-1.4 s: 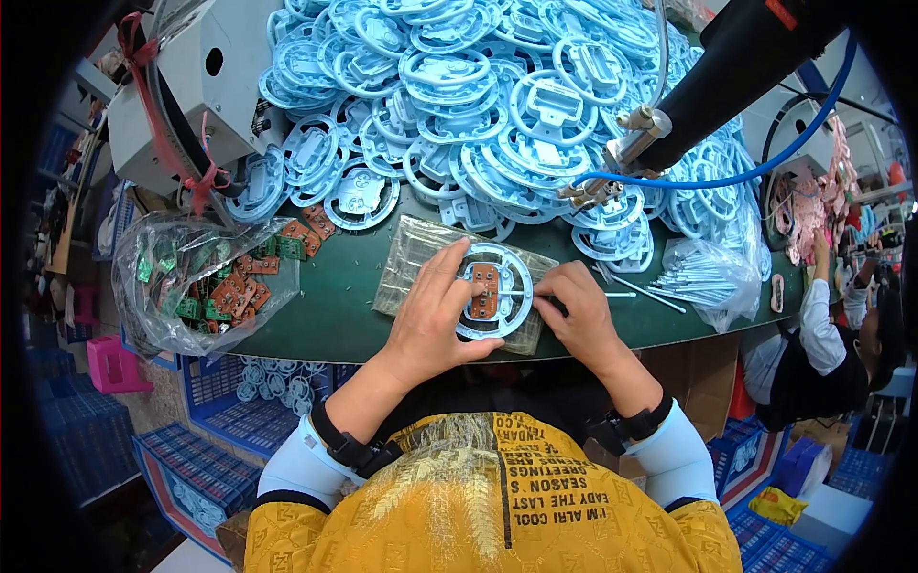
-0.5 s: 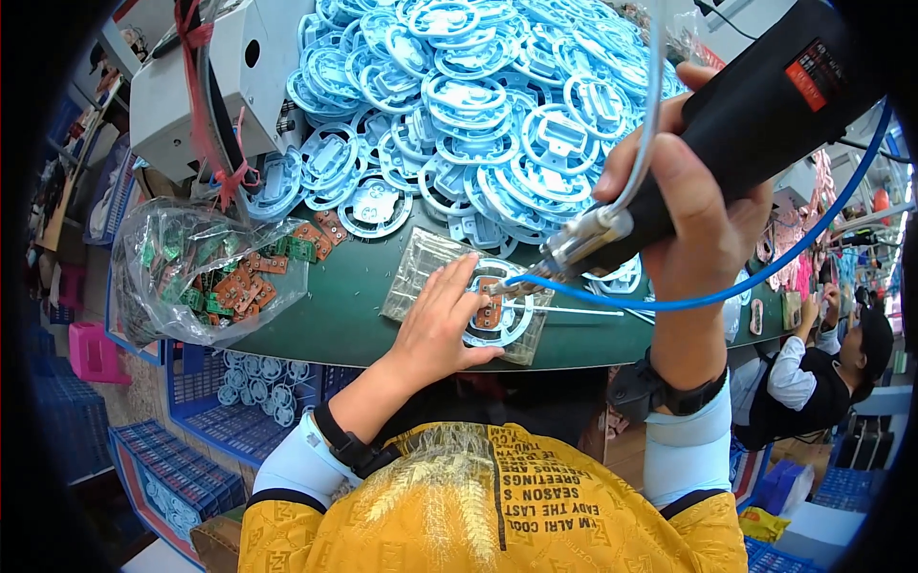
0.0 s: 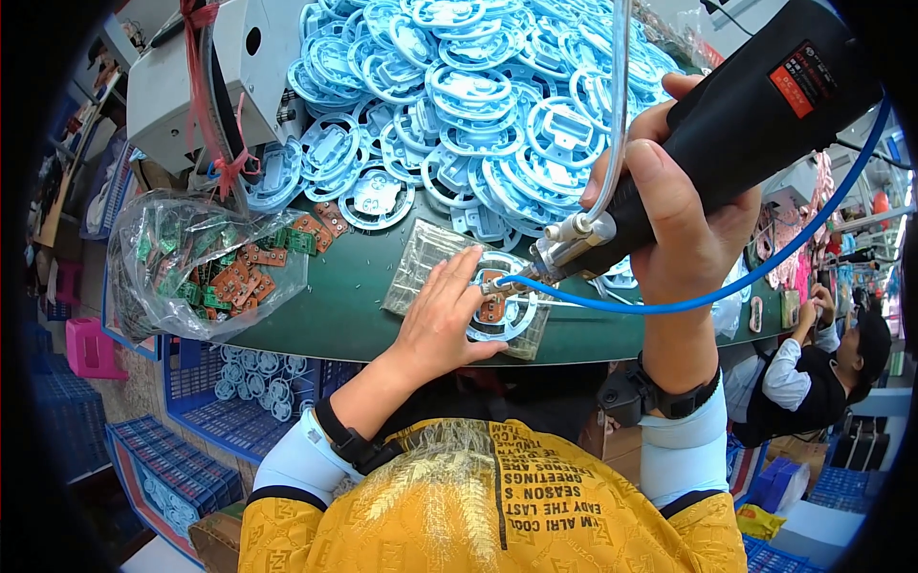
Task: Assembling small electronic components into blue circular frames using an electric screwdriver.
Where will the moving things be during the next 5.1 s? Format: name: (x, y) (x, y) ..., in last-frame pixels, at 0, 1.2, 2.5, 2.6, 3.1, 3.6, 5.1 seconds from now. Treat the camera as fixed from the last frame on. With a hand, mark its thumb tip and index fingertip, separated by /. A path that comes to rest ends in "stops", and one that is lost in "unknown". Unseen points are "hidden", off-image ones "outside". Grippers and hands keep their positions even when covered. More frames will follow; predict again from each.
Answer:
black electric screwdriver: (706, 155) (681, 121) (700, 176) (708, 193) (760, 193) (708, 189) (735, 119)
blue circular frame: (498, 298) hidden (499, 277) (501, 277) (512, 288) (510, 287) (504, 300)
small brown circuit board: (492, 298) hidden (496, 276) (498, 276) (510, 285) (509, 284) (504, 300)
thin light blue rod: (571, 302) hidden hidden hidden (572, 342) (582, 335) (590, 304)
blue circular cover: (376, 196) (376, 196) (376, 196) (376, 196) (376, 196) (376, 196) (341, 161)
right hand: (632, 154)/(653, 71) (615, 99)/(640, 35) (634, 169)/(655, 90) (647, 185)/(671, 109) (730, 155)/(715, 66) (633, 186)/(665, 91) (531, 306)/(531, 280)

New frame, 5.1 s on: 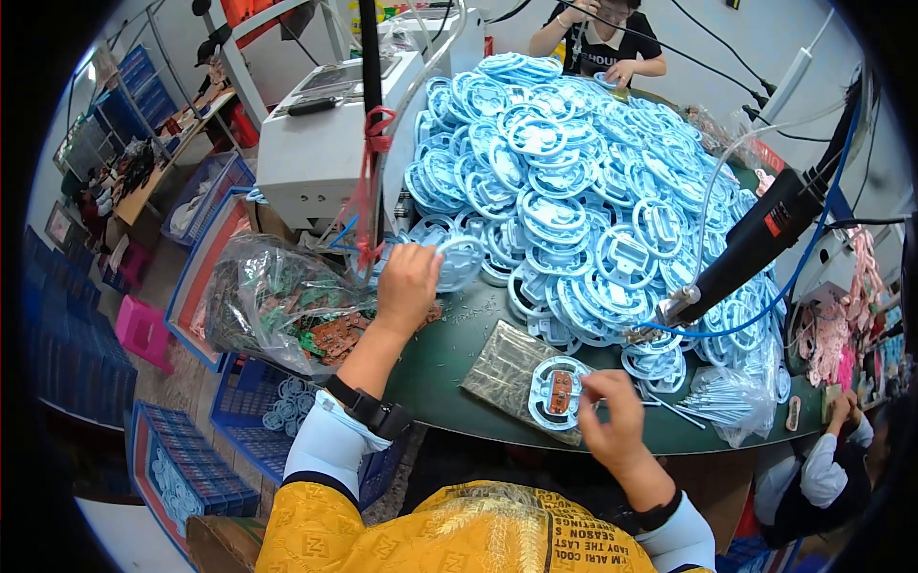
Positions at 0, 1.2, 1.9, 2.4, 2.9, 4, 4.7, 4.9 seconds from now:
black electric screwdriver: (753, 244) (753, 244) (753, 244) (753, 244) (753, 244) (724, 269) (673, 246) (667, 241)
thin light blue rod: (628, 401) (633, 403) (629, 401) (627, 398) (637, 397) (609, 414) stops
blue circular cover: (448, 264) (562, 394) (560, 392) (557, 393) (558, 388) (548, 395) stops
left hand: (441, 262)/(434, 252) (536, 378)/(543, 371) (535, 375)/(550, 375) (535, 383)/(546, 377) (531, 389)/(531, 382) (549, 389)/(540, 380) (533, 422)/(549, 375) (534, 419)/(549, 374)
right hand: (582, 400)/(583, 379) (549, 440)/(580, 362) (546, 436)/(572, 360) (541, 435)/(567, 361) (552, 427)/(584, 360) (687, 249)/(676, 203) (626, 239)/(643, 197) (619, 239)/(636, 198)

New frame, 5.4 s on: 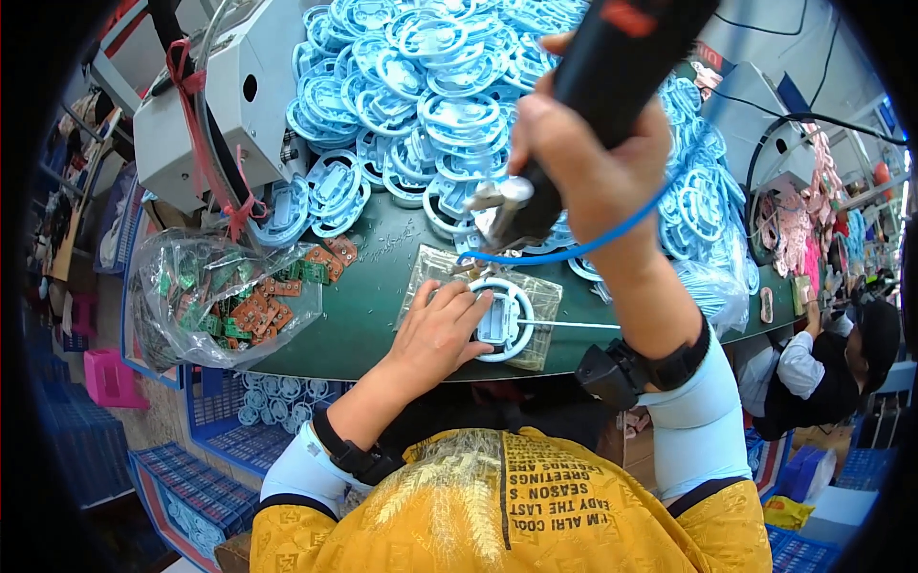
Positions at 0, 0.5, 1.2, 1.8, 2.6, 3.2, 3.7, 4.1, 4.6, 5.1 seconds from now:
black electric screwdriver: (595, 100) (668, 133) (656, 140) (672, 193) (687, 161) (538, 150) (709, 209) (683, 206) (746, 172) (690, 174)
thin light blue rod: (568, 324) (570, 306) (566, 304) (563, 302) (578, 305) hidden hidden hidden (574, 304) (558, 366)
left hand: (482, 347)/(490, 295) (484, 346)/(491, 295) (479, 347)/(478, 298) (489, 342)/(498, 292) (487, 355)/(479, 279) (495, 356)/(476, 298) (508, 348)/(496, 275) (508, 351)/(497, 278) (498, 353)/(505, 288) (512, 353)/(533, 325)
right hand: (528, 104)/(543, 49) (594, 120)/(621, 81) (614, 141)/(644, 98) (621, 197)/(652, 129) (632, 144)/(656, 60) (437, 200)/(492, 117) (627, 253)/(663, 147) (582, 249)/(620, 173) (744, 157)/(749, 109) (657, 177)/(676, 118)

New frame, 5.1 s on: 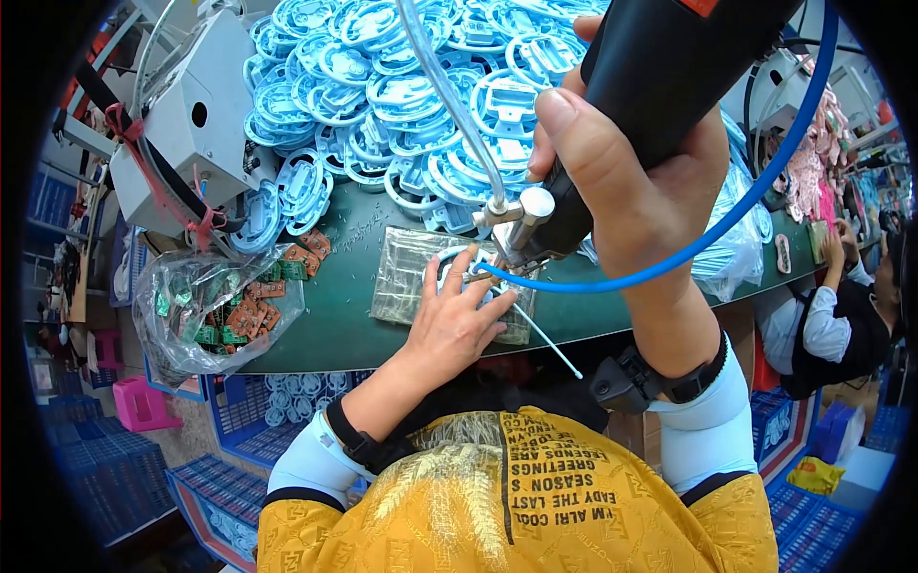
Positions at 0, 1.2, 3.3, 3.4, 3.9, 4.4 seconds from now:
black electric screwdriver: (638, 100) (650, 53) (664, 32) stops
blue circular frame: (468, 284) (409, 301) hidden hidden hidden hidden
thin light blue rod: (545, 338) (485, 403) hidden hidden hidden hidden
blue circular cover: (468, 281) (414, 298) hidden hidden hidden hidden
blue circular frame: hidden hidden (507, 273) (505, 273) (502, 273) (471, 281)
left hand: (496, 329)/(512, 296) (403, 331)/(392, 288) (401, 300)/(398, 277) (406, 304)/(400, 282) (388, 292)/(384, 278) (393, 297)/(393, 281)
right hand: (547, 100)/(571, 28) (600, 61)/(626, 49) (531, 316)/(516, 297) (531, 316)/(517, 293) (557, 306)/(531, 277) (515, 316)/(500, 295)

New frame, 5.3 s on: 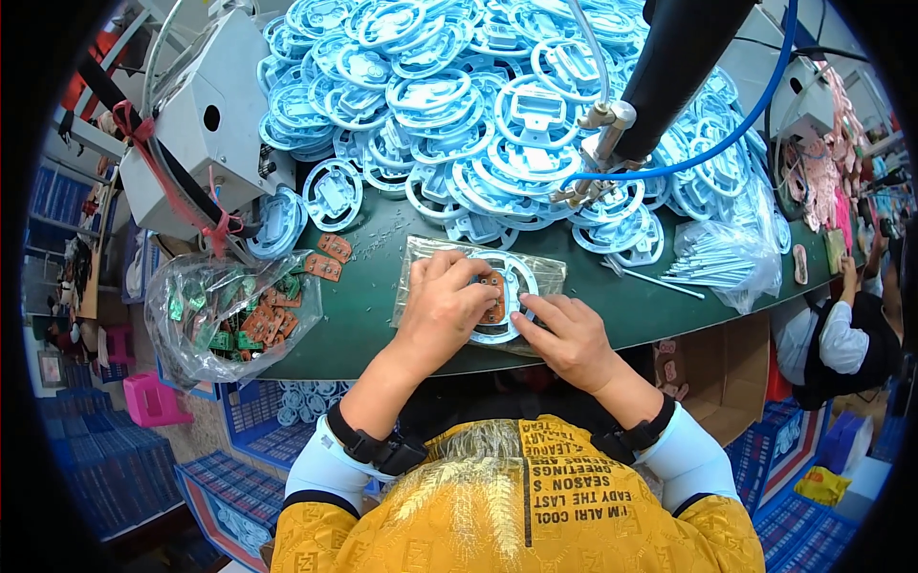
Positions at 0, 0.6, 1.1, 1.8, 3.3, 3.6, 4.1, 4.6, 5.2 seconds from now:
black electric screwdriver: (671, 69) (671, 69) (671, 69) (671, 69) (678, 100) (651, 100) (641, 99) (620, 105) (673, 83)
thin light blue rod: (664, 285) (660, 290) (602, 308) (574, 300) (573, 290) (571, 290) (571, 294) (571, 298) (550, 281)
left hand: (485, 303)/(495, 293) (487, 325)/(487, 292) (500, 346)/(488, 291) (510, 356)/(490, 305) (508, 308)/(488, 282) (506, 302)/(492, 279) (501, 299)/(490, 278) (503, 299)/(488, 279) (503, 348)/(489, 297)
right hand: (536, 334)/(520, 314) (656, 297)/(653, 285) (606, 311)/(608, 305) (577, 304)/(577, 297) (555, 99)/(540, 0) (506, 117)/(510, 21) (504, 120)/(504, 43) (483, 120)/(493, 37) (560, 37)/outside

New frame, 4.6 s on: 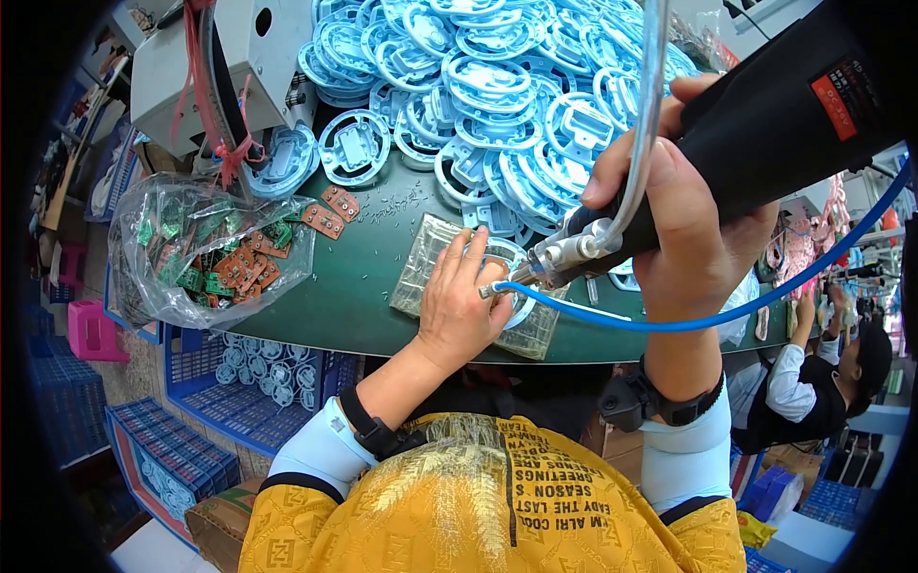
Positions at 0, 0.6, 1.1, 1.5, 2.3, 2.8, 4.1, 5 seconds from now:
black electric screwdriver: (710, 160) (753, 161) (712, 134) (681, 116) (717, 164) (733, 186) (772, 163) (664, 118)
blue circular frame: (496, 284) (496, 298) (501, 301) (501, 299) (502, 264) (507, 263) (504, 263) (474, 280)
small brown and green circuit board: (492, 278) (491, 297) (496, 299) (495, 296) (499, 260) (502, 260) (501, 263) (472, 280)
thin light blue rod: (579, 307) (562, 285) (562, 290) (564, 289) hidden hidden hidden (554, 274)
left hand: (504, 295)/(497, 272) (494, 343)/(496, 290) (495, 347)/(494, 294) (488, 350)/(494, 292) (493, 314)/(496, 261) (495, 314)/(499, 258) (493, 312)/(497, 260) (464, 331)/(465, 278)
right hand: (652, 138)/(660, 72) (750, 122)/(731, 50) (664, 109)/(665, 41) (607, 103)/(630, 48) (662, 137)/(673, 64) (668, 168)/(684, 101) (745, 144)/(744, 59) (674, 218)/(692, 189)

